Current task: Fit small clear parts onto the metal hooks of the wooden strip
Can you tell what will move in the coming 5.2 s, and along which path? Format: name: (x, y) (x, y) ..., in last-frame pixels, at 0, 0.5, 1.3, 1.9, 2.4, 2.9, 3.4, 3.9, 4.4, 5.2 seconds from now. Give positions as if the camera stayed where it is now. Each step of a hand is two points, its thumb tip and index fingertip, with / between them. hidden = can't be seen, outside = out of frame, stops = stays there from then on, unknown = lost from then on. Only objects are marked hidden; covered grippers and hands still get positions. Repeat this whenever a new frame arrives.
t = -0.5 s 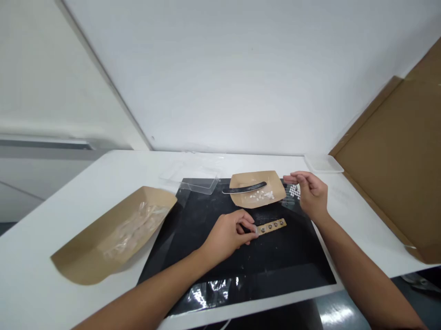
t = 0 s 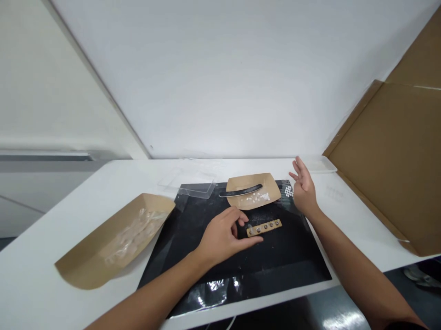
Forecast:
small clear plastic tip: hidden hidden hidden hidden hidden hidden (111, 241) (213, 191) (247, 191) (238, 182)
left hand: (259, 237)/(246, 226) (241, 209)/(244, 212) (246, 214)/(246, 216) (226, 209)/(214, 184) (114, 243)/(105, 244) (112, 261)/(108, 258) (112, 245)/(105, 251) (215, 194)/(213, 189) (246, 195)/(248, 191) (239, 192)/(240, 184)
right hand: (293, 179)/(298, 157) (279, 184)/(283, 166) (275, 189)/(288, 166) (271, 193)/(282, 169) (271, 194)/(280, 172) (274, 192)/(280, 171) (280, 184)/(279, 175) (284, 188)/(293, 163) (281, 194)/(269, 174) (318, 176)/(333, 168)

